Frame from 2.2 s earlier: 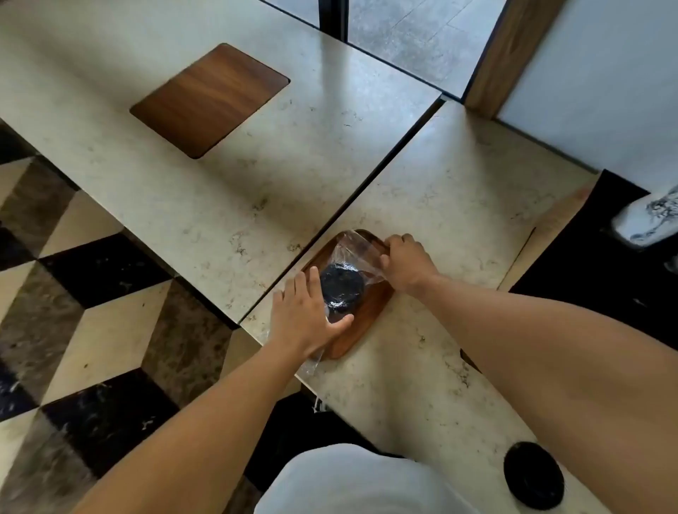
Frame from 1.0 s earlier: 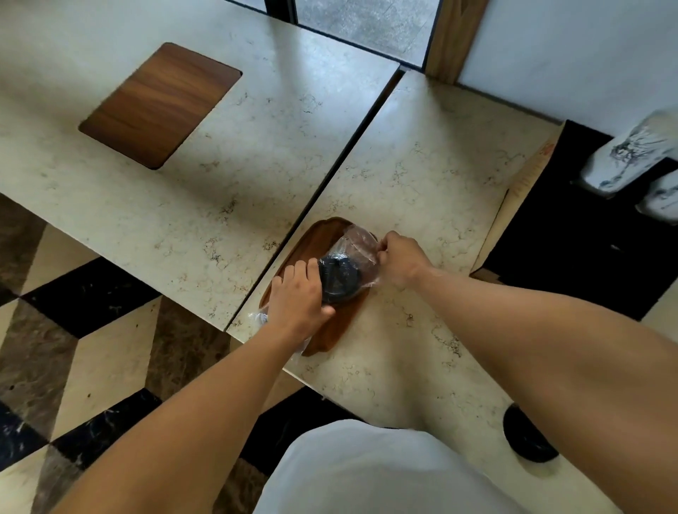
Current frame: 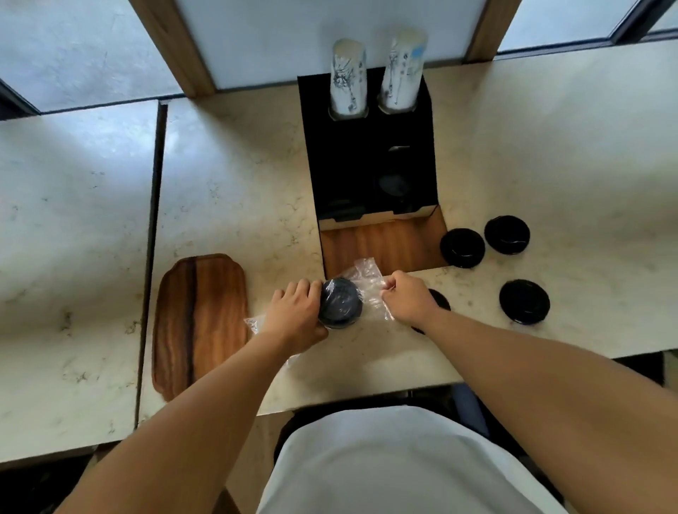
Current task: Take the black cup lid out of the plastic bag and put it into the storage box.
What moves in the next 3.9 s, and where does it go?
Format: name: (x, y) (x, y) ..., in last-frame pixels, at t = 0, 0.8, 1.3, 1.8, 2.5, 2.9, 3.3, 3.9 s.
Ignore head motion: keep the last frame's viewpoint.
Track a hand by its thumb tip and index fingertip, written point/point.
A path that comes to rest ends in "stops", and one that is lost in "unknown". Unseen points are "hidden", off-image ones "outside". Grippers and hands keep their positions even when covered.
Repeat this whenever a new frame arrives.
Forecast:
clear plastic bag: (328, 304) (338, 312) (343, 312) (338, 313) (351, 311) (346, 312) (342, 311) (328, 316)
left hand: (325, 328)/(317, 286) (353, 329)/(330, 279) (363, 320)/(345, 286) (363, 321)/(343, 287) (364, 321)/(345, 286) (365, 320)/(346, 284) (367, 330)/(342, 274) (342, 340)/(314, 289)
right hand: (385, 290)/(385, 290) (382, 286)/(389, 283) (372, 296)/(377, 300) (373, 297)/(378, 301) (410, 282)/(416, 281) (392, 279)/(389, 277) (387, 286)/(383, 297) (376, 296)/(369, 290)

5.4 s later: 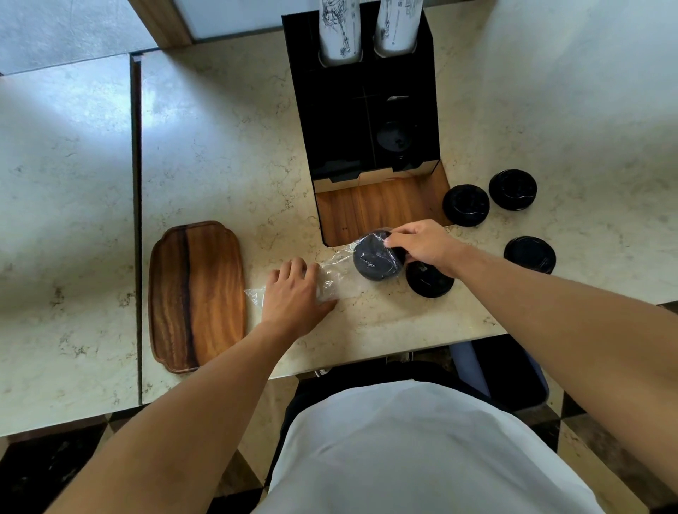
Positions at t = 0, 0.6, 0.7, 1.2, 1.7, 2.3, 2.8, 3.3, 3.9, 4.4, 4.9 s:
clear plastic bag: (334, 276) (341, 274) (341, 274) (335, 271) (332, 279) (330, 284) (331, 285) (332, 274) (330, 247) (331, 240) (330, 240)
black cup lid: (378, 255) (408, 217) (413, 213) (381, 224) (360, 222) (360, 260) (366, 264) (364, 215) (402, 124) (405, 117) (397, 127)
left hand: (336, 299)/(312, 271) (335, 298)/(312, 271) (335, 299)/(312, 271) (334, 298)/(313, 270) (333, 300)/(313, 269) (331, 300)/(313, 269) (330, 301)/(314, 269) (326, 296)/(310, 263) (319, 273)/(304, 243) stops
right hand: (385, 243)/(383, 242) (413, 194)/(420, 189) (418, 189)/(421, 186) (385, 207)/(382, 197) (366, 222)/(367, 198) (364, 259)/(358, 231) (370, 262)/(372, 232) (375, 213)/(377, 214) (403, 129)/(412, 137) (402, 122)/(412, 131) (396, 130)/(407, 139)

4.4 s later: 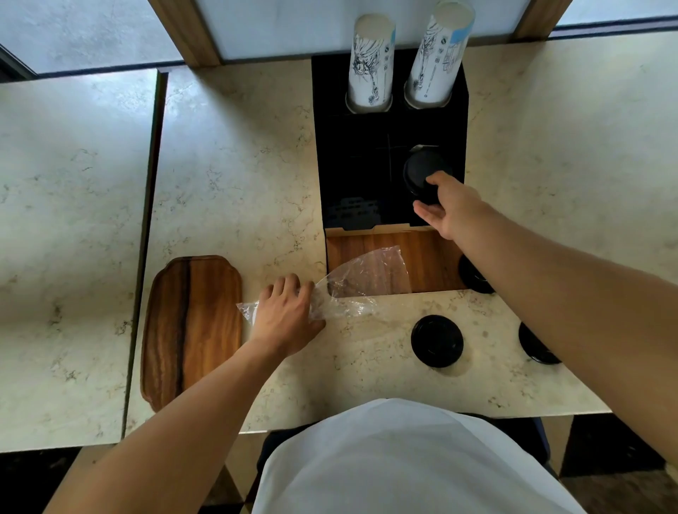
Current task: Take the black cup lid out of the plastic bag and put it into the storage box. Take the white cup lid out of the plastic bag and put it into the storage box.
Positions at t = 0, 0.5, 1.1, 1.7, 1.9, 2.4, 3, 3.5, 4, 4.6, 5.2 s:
clear plastic bag: (337, 289) (335, 289) (334, 289) (334, 290) (335, 289) (328, 301) (314, 314) (324, 304) (334, 295) (331, 294) (341, 294)
black cup lid: (429, 173) (419, 181) stops
white cup lid stack: hidden hidden hidden hidden hidden hidden (287, 328) (289, 321) (297, 315) (299, 311) (312, 309)
left hand: (324, 322)/(308, 285) (324, 322)/(307, 284) (325, 321)/(306, 284) (324, 320)/(306, 284) (324, 319)/(308, 283) (328, 322)/(304, 281) (311, 351)/(276, 300) (311, 348)/(279, 297) (318, 343)/(283, 290) (316, 344)/(280, 290) (307, 337)/(293, 295)
right hand: (425, 179)/(435, 186) (418, 185)/(428, 192) (419, 190)/(429, 194) (419, 183)/(432, 190) (425, 189)/(433, 199) (398, 262)/(385, 267) (349, 305)/(328, 298) (329, 308)/(317, 298) (320, 294)/(313, 297) (313, 305)/(314, 306) (328, 302)/(328, 303)

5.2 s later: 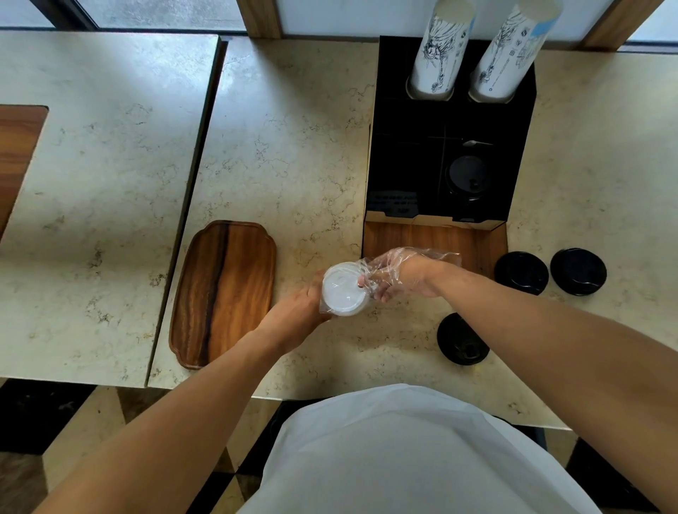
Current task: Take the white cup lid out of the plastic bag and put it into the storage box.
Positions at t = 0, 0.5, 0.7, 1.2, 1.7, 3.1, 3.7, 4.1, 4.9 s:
clear plastic bag: (379, 276) (374, 278) (357, 289) (354, 290) (345, 299) (313, 327) stops
white cup lid stack: (345, 288) (353, 284) (378, 283) (377, 283) (390, 276) (396, 230) (412, 170) (401, 169) (397, 179)
left hand: (335, 315)/(326, 272) (310, 315)/(316, 281) (309, 317)/(306, 286) (349, 306)/(336, 275) (331, 310)/(322, 304) (364, 235)/(363, 241) (388, 180)/(393, 184) (393, 193)/(395, 182) (390, 191)/(385, 180)
right hand: (363, 283)/(361, 285) (378, 277)/(377, 272) (396, 274)/(396, 273) (389, 275)/(391, 273) (405, 265)/(407, 270) (417, 233)/(413, 241) (424, 177)/(425, 187) (412, 177)/(429, 175) (407, 190)/(418, 188)

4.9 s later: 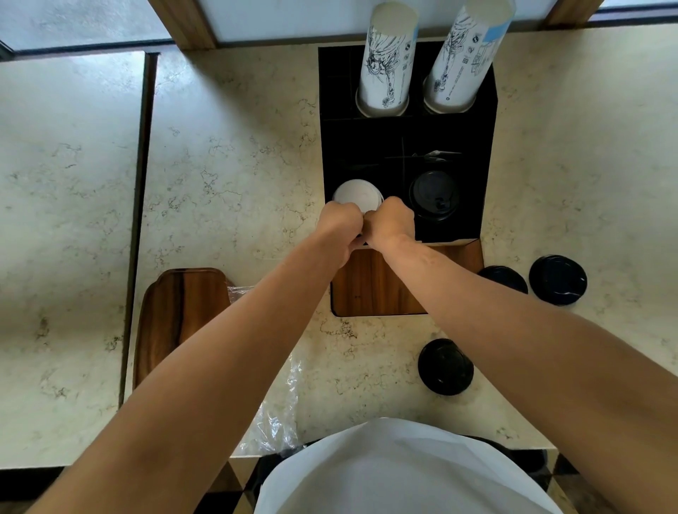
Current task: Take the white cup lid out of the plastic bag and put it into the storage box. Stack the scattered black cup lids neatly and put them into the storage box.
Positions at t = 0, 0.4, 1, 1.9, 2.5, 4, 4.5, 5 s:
black cup lid: (445, 367) (445, 367) (445, 367) (417, 369) (410, 391) (461, 359) (453, 363) (462, 378)
black cup lid: (564, 364) (564, 364) (564, 364) (564, 364) (564, 364) (557, 366) (498, 383) (475, 377)
left hand: (351, 220)/(345, 206) (351, 221)/(348, 211) (359, 275)/(366, 276) (388, 370)/(389, 374) (395, 393)/(401, 375) (466, 350)/(460, 342) (453, 351)/(467, 358) (465, 361)/(472, 365)
right hand: (369, 216)/(382, 210) (376, 219)/(382, 212) (415, 265)/(415, 254) (397, 394)/(431, 344) (395, 423)/(434, 364) (527, 380)/(582, 336) (471, 399)/(523, 345) (444, 389)/(500, 350)

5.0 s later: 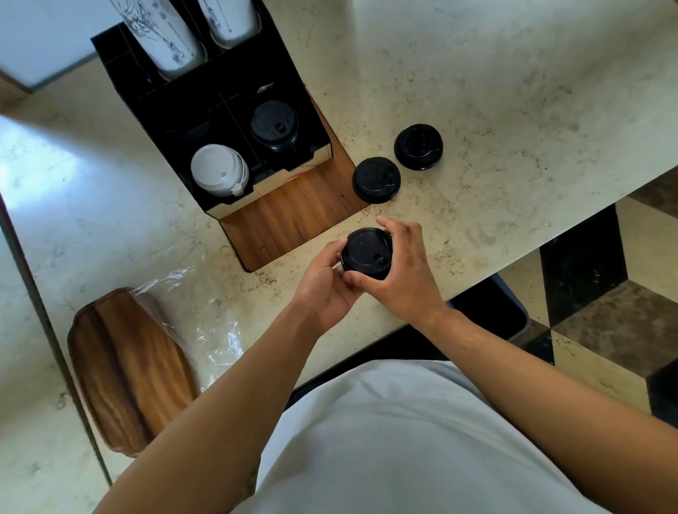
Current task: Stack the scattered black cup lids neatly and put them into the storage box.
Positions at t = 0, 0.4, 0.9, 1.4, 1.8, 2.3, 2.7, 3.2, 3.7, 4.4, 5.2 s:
black cup lid: (368, 253) (347, 253) (322, 256) (318, 255) hidden hidden hidden hidden hidden hidden hidden
black cup lid: (376, 179) (376, 179) (373, 179) (336, 228) (328, 249) (331, 241) (318, 246) (320, 251) (312, 258) hidden hidden
black cup lid: (418, 146) (418, 146) (418, 146) (418, 146) (418, 146) (418, 146) (414, 147) (405, 155) (320, 239) (298, 269) (299, 216)
left hand: (353, 244)/(366, 247) (348, 258)/(342, 250) (323, 256)/(318, 248) (307, 244)/(319, 242) (317, 237)/(329, 241) (341, 250)/(331, 238) (326, 246)/(313, 238) (314, 245)/(307, 244) (287, 230)/(311, 241) (298, 279)/(294, 266) (274, 224)/(271, 220)
right hand: (346, 275)/(378, 221) (344, 276)/(358, 224) (377, 203)/(363, 156) (329, 253)/(336, 204) (322, 271)/(332, 220) (321, 263)/(338, 213) (400, 173)/(403, 134) (394, 173)/(404, 128) (304, 256)/(323, 201) (289, 286)/(295, 236) (310, 188)/(308, 202)

